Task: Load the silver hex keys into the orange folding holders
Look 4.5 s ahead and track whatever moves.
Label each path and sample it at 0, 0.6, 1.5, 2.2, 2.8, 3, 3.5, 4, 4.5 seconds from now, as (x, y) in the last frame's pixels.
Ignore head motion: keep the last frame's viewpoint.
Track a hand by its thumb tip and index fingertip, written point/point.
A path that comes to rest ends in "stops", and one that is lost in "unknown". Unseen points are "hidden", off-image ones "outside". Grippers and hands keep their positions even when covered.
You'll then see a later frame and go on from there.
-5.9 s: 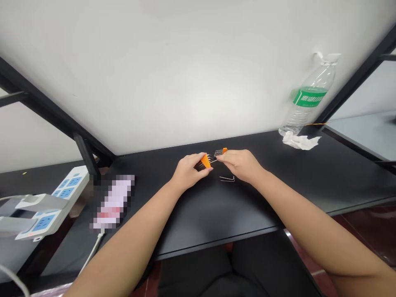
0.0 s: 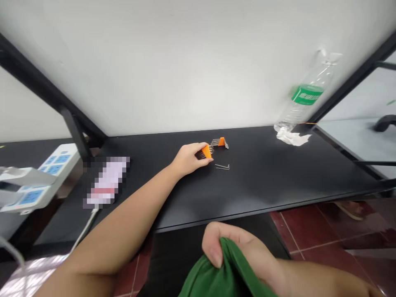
silver hex key: (223, 166) (220, 165) (212, 153) (211, 154) (213, 154) (213, 153) (213, 152) (212, 152) hidden
left hand: (211, 160)/(209, 149) (208, 159)/(208, 146) (206, 157)/(205, 144) (205, 157)/(205, 144) (208, 159)/(209, 147) (206, 158)/(206, 145) (207, 158)/(207, 144) (211, 155)/(208, 142) (206, 153)/(203, 139)
right hand: (201, 256)/(208, 263) (229, 165)/(226, 166) (220, 156)/(218, 158) (218, 155)/(218, 159) (212, 154)/(215, 156) (215, 152)/(217, 154) (214, 149)/(218, 152) (211, 145)/(217, 149) (221, 170)/(221, 166)

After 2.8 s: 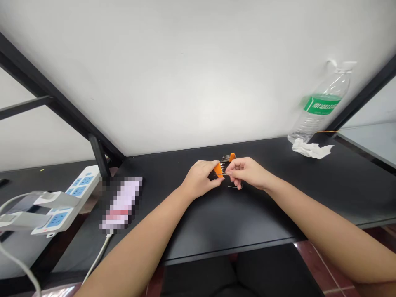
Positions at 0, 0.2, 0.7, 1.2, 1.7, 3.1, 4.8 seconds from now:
thin silver hex key: (233, 186) (233, 186) (233, 186) (233, 186) (234, 188) (226, 172) hidden
left hand: (221, 177)/(222, 164) (220, 176)/(219, 162) (221, 176)/(220, 162) (225, 174)/(222, 160) (220, 171)/(216, 157) (220, 173)/(219, 159) (215, 172)/(216, 172)
right hand: (226, 173)/(229, 175) (229, 171)/(231, 172) (228, 168)/(232, 170) (225, 165)/(231, 167) (236, 189)/(236, 184) (232, 175)/(232, 176) (230, 165)/(233, 168)

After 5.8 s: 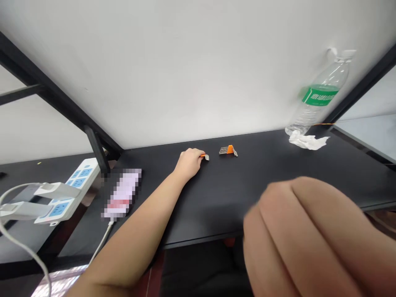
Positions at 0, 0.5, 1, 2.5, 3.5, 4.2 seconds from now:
orange hex key holder: (230, 149) (230, 149) (215, 160) (210, 156) (213, 161) (212, 160)
bunch of silver hex keys: hidden hidden hidden (217, 158) (224, 158) (227, 157)
left hand: (201, 157)/(206, 156) (194, 158)/(203, 149) (211, 164)/(217, 157) (211, 159)/(213, 155) (212, 162)/(214, 161) (212, 162)/(211, 165)

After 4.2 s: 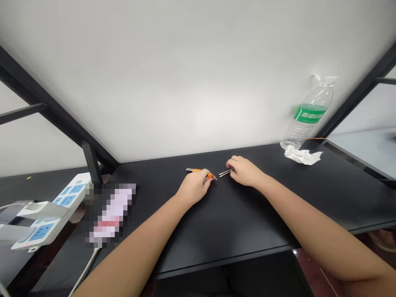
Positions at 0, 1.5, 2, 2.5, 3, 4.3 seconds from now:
orange hex key holder: (210, 176) (210, 177) (210, 180) (209, 181) (209, 178) (211, 185)
left hand: (210, 178)/(209, 181) (210, 179)/(210, 181) (210, 182)/(209, 184) (209, 183)/(208, 185) (209, 181)/(208, 183) (209, 186)/(208, 190)
right hand: (232, 172)/(228, 172) (226, 175)/(223, 173) (225, 179)/(222, 177) (230, 178)/(225, 173) (220, 181)/(216, 180) (222, 186)/(217, 183)

